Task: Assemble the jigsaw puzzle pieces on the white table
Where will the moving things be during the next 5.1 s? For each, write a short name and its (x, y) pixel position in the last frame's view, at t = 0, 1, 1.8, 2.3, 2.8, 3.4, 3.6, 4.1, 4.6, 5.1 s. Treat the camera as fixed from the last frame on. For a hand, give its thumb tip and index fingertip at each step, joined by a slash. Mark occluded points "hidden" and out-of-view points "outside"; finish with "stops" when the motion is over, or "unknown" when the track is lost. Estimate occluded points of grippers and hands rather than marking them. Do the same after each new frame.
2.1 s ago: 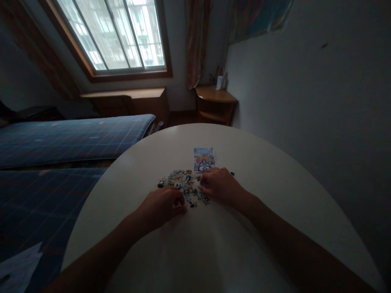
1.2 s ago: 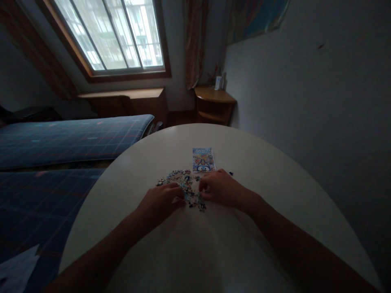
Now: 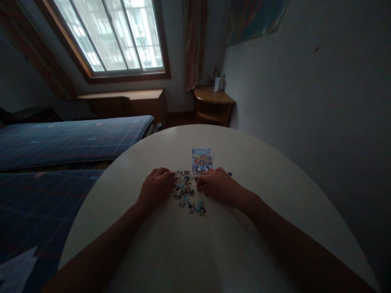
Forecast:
left hand: (174, 178)/(174, 175) (181, 185)/(183, 186) (171, 194)/(174, 198) (166, 196)/(170, 200) (165, 184)/(168, 184) (166, 183)/(168, 184) (165, 181)/(168, 181) (160, 170)/(161, 170) (158, 168)/(160, 169) (160, 179)/(160, 179)
right hand: (206, 186)/(198, 187) (194, 174)/(192, 174) (187, 175)/(183, 174) (187, 172)/(187, 173) (185, 171)/(182, 170) (186, 167)/(184, 168) (184, 170)/(184, 169) (185, 169)/(184, 168) (181, 175)/(179, 175) (178, 177)/(176, 173)

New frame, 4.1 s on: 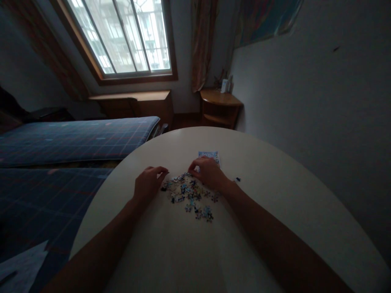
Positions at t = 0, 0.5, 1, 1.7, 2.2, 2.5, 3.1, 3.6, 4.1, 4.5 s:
left hand: (166, 172)/(167, 172) (165, 171)/(166, 171) (166, 182)/(166, 182) (164, 177)/(164, 178) (162, 180)/(163, 179) (163, 184)/(165, 185) (164, 184)/(165, 185) (163, 177)/(164, 178) (172, 187)/(171, 188) (170, 188)/(171, 188)
right hand: (191, 172)/(190, 172) (187, 178)/(185, 179) (184, 180)/(182, 177) (189, 178)/(187, 178) (190, 182)/(187, 182) (191, 183)/(185, 183) (192, 184)/(189, 184) (192, 183)/(189, 182) (194, 184)/(191, 185) (194, 193)/(190, 191)

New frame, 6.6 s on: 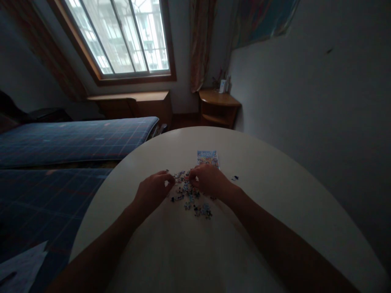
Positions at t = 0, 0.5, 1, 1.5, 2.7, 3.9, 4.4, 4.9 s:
pile of jigsaw puzzle pieces: (188, 192) (186, 190) (187, 190) (187, 191) (184, 195) (187, 192) (186, 192) (180, 195)
left hand: (172, 182)/(173, 185) (172, 191)/(174, 187) (172, 182)/(174, 180) (169, 175)/(169, 178) (164, 179)/(169, 179) (173, 181)/(174, 183) (170, 180)/(171, 183) (166, 192)/(167, 190)
right hand: (192, 179)/(190, 181) (196, 191)/(191, 189) (199, 185)/(195, 179) (193, 184)/(190, 179) (175, 176)/(176, 177) (182, 174)/(182, 173) (184, 174)/(183, 174) (181, 189)/(179, 187)

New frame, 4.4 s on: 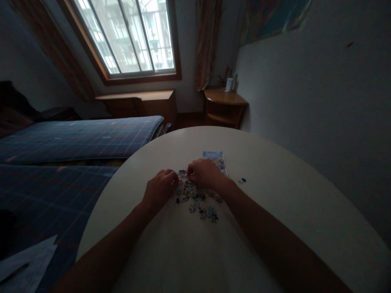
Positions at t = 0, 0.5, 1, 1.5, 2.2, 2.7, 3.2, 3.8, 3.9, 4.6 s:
pile of jigsaw puzzle pieces: (192, 193) (187, 196) (185, 194) (187, 191) (204, 190) stops
left hand: (176, 181)/(176, 183) (172, 192)/(173, 190) (168, 192)/(170, 192) (168, 196)/(169, 196) (205, 213)/(208, 192) (203, 205)/(202, 185) (208, 201)/(206, 184) (200, 195)/(195, 176) (198, 193)/(195, 174) (189, 184)/(189, 181)
right hand: (190, 175)/(189, 175) (187, 190)/(185, 188) (189, 185)/(186, 187) (199, 191)/(196, 190) (226, 237)/(213, 208) (223, 219)/(216, 193) (220, 212)/(215, 191) (231, 198)/(226, 185) (231, 197)/(227, 185) (234, 195)/(228, 185)

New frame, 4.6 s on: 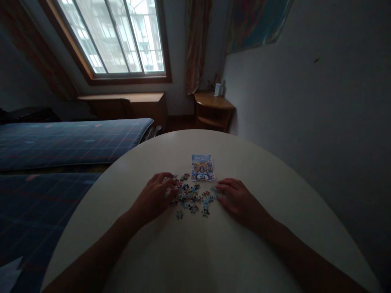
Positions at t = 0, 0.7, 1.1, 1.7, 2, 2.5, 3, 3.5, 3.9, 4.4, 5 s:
blue jigsaw puzzle piece: hidden hidden hidden (195, 205) (201, 213) (203, 224) (202, 223) (201, 219) (200, 215) (200, 215) (201, 211)
left hand: (176, 189)/(177, 185) (180, 195)/(182, 193) (180, 198)/(182, 195) (189, 205)/(191, 207) (195, 214)/(198, 216) (193, 223)/(197, 223) (194, 219)/(196, 219) (189, 239)/(203, 227) (189, 226)/(199, 219) (184, 220)/(194, 221) (188, 207)/(192, 206)
right hand: (220, 198)/(215, 188) (221, 196)/(216, 187) (221, 197)/(216, 188) (211, 212)/(206, 201) (207, 219)/(204, 216) (211, 227)/(211, 219) (215, 209)/(207, 201) (218, 204)/(211, 193) (212, 213)/(205, 206) (218, 208)/(211, 209) (213, 216)/(207, 215)

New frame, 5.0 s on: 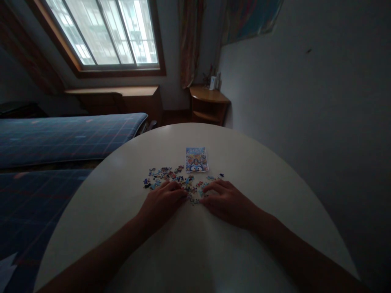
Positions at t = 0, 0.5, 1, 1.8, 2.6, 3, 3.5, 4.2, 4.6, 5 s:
left hand: (183, 198)/(187, 197) (178, 193)/(181, 192) (172, 201)/(177, 188) (182, 200)/(185, 193) (184, 196)/(186, 195) (179, 190)/(183, 186) stops
right hand: (207, 205)/(201, 204) (207, 203)/(196, 194) (220, 188)/(214, 178) (211, 194)/(206, 189) (210, 195)/(203, 188) (216, 187)/(211, 175) (217, 186)/(211, 174) (217, 184)/(211, 174) (219, 182)/(210, 175) (216, 183)/(211, 177)

